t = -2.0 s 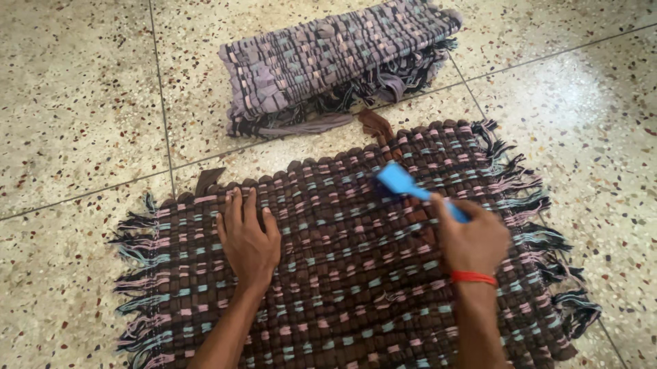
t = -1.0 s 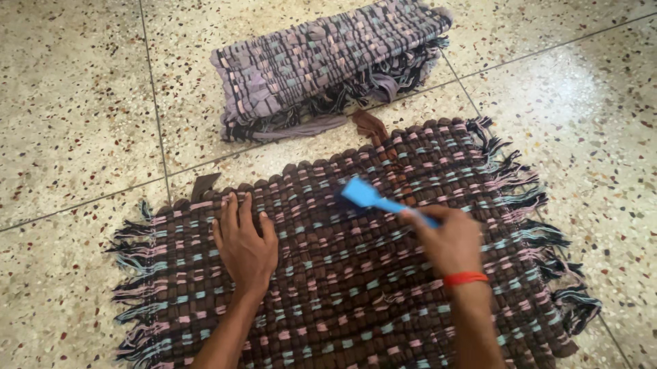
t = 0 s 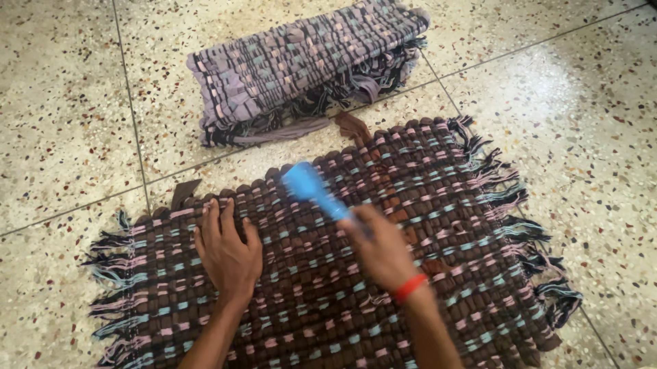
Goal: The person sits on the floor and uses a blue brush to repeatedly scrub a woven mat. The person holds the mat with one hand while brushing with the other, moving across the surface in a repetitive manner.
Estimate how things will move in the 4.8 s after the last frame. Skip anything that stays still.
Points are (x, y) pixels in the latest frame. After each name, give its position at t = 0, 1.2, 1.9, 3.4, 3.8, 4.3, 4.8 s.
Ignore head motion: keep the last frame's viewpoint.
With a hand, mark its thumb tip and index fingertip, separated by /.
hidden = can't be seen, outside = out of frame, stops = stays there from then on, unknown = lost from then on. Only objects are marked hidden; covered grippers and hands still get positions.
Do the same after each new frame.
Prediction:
blue plastic brush: (324, 200) (281, 236) (367, 218) (377, 320) (360, 306) (373, 293) (391, 279)
left hand: (245, 221)/(228, 202) (242, 277)/(222, 241) (230, 277)/(206, 247) (222, 268)/(202, 242) (244, 274)/(229, 243) (243, 284)/(234, 245) (243, 284)/(234, 245)
right hand: (346, 224)/(347, 225) (301, 262)/(307, 256) (367, 244)/(378, 244) (395, 361)/(391, 355) (378, 331)/(384, 320) (389, 314)/(396, 318) (397, 302)/(404, 305)

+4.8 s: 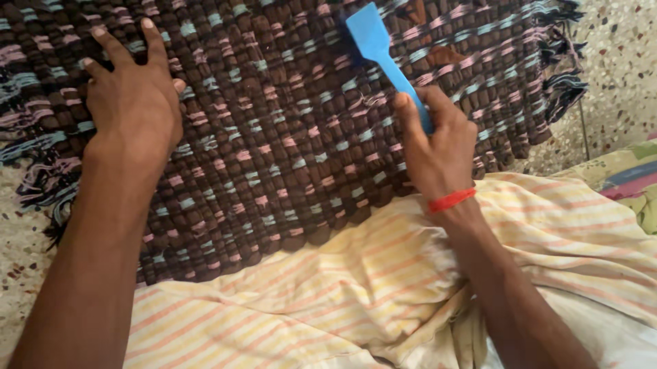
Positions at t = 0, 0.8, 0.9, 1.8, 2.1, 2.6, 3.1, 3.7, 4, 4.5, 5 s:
blue plastic brush: (390, 68) (371, 76) (417, 55) (414, 57) (361, 82) (312, 90) (278, 93) (235, 74) (351, 4) (281, 27) (347, 8)
left hand: (175, 85)/(146, 21) (181, 88)/(150, 25) (180, 88)/(148, 26) (185, 80)/(156, 17) (186, 80)/(157, 19) (190, 69)/(166, 10) (178, 71)/(116, 3) (72, 54)/(19, 7) (74, 52)/(17, 3) (72, 50)/(23, 4) (66, 56)/(18, 6)
right hand: (396, 95)/(399, 104) (387, 101)/(394, 109) (416, 80)/(418, 93) (409, 86)/(412, 98) (374, 110)/(381, 118) (338, 127)/(338, 117) (297, 131)/(301, 131) (259, 113)/(267, 106) (340, 39)/(348, 45) (288, 64)/(292, 66) (346, 37)/(353, 45)

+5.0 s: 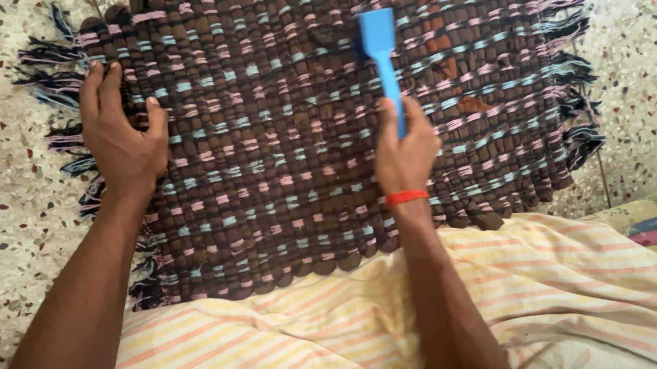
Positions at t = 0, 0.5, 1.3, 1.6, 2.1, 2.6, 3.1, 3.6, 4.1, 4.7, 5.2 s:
blue plastic brush: (386, 72) (392, 71) (361, 45) (153, 100) (130, 76) (184, 53) (231, 91) (256, 95) (260, 128) (398, 214) (430, 196)
left hand: (145, 112)/(115, 75) (152, 109)/(108, 70) (150, 101)/(111, 67) (140, 98)/(89, 66) (135, 97)/(71, 64) (131, 99)/(108, 65) (117, 96)/(107, 72) (118, 102)/(108, 74) (138, 108)/(128, 76) (271, 215)/(197, 143) (256, 183)/(201, 147)
right hand: (385, 95)/(389, 99) (386, 93)/(394, 95) (356, 74)/(361, 79) (183, 132)/(183, 125) (161, 103)/(162, 96) (202, 79)/(211, 84) (244, 120)/(248, 126) (261, 125)/(267, 131) (286, 149)/(303, 158) (422, 223)/(446, 229) (446, 193)/(457, 181)

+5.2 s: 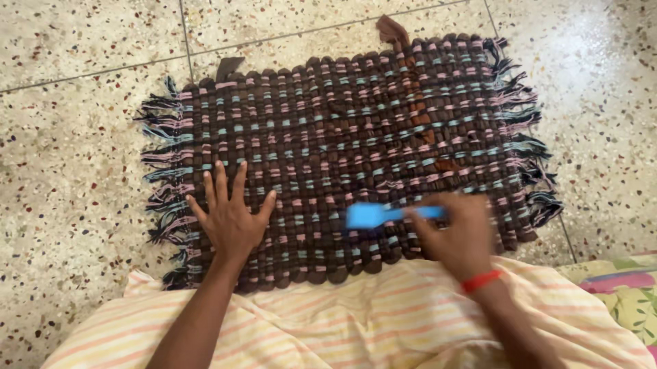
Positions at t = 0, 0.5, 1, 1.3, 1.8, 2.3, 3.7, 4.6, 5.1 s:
blue plastic brush: (395, 214) (410, 195) (427, 196) (428, 213) (454, 223) (441, 218) (487, 227) (472, 224) (490, 226)
left hand: (273, 195)/(242, 163) (273, 192)/(243, 161) (272, 196)/(243, 166) (293, 216)/(248, 178) (312, 249)/(260, 185) (313, 245)/(261, 182) (314, 245)/(262, 180) unknown
right hand: (406, 212)/(418, 206) (422, 195)/(430, 191) (439, 201)/(452, 194) (439, 215)/(456, 209) (468, 224)/(483, 217) (454, 217)/(465, 210) (507, 228)/(520, 221) (491, 226)/(500, 221) (511, 225)/(516, 215)

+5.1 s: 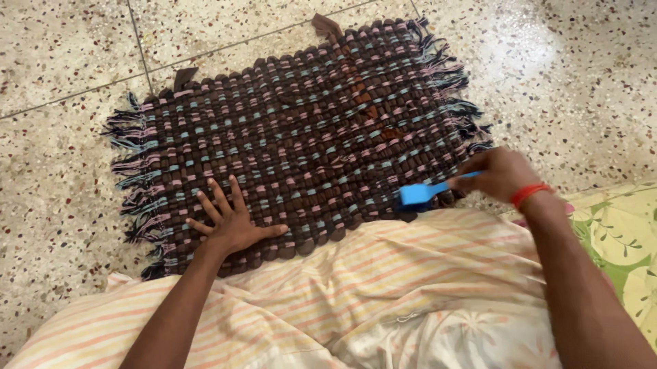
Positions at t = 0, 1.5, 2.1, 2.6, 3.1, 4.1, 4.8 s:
blue plastic brush: (438, 189) (385, 180) (376, 165) (392, 154) (396, 162) (375, 163) (325, 184)
right hand: (454, 184)/(459, 176) (408, 177)/(412, 168) (391, 172)/(399, 168) (401, 163)/(419, 161) (408, 170)/(421, 172) (384, 175)/(392, 183) (348, 194)/(356, 196)

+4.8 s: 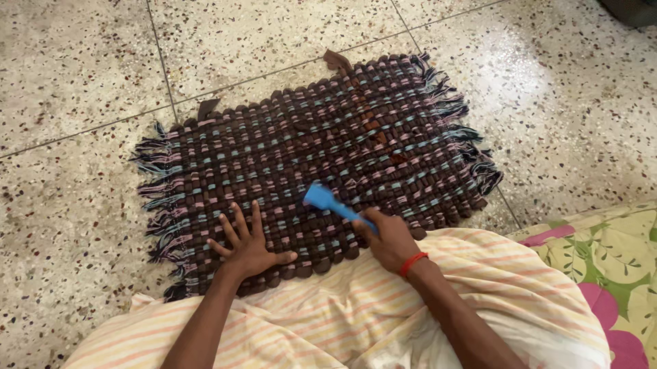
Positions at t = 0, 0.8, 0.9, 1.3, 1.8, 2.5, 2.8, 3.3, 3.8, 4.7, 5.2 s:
blue plastic brush: (340, 209) (410, 178) (358, 200) (415, 181) (476, 168) (472, 162) (501, 148) (495, 145) (461, 151) (414, 170) (411, 174)
left hand: (297, 258)/(255, 204) (299, 260)/(255, 205) (298, 261)/(255, 206) (298, 260)/(256, 205) (297, 257)/(254, 203) (292, 258)/(251, 204) (292, 259)/(250, 205) (292, 257)/(250, 205) (277, 219)/(250, 209) (344, 192)/(330, 165) (343, 192)/(329, 169)
right hand: (363, 218)/(370, 221) (413, 188)/(422, 192) (380, 210)/(385, 214) (416, 191)/(428, 197) (487, 172)/(503, 191) (493, 169)/(496, 177) (495, 156)/(504, 162) (498, 152)/(506, 162) (468, 161)/(475, 165) (436, 183)/(439, 188) (435, 185)/(436, 194)

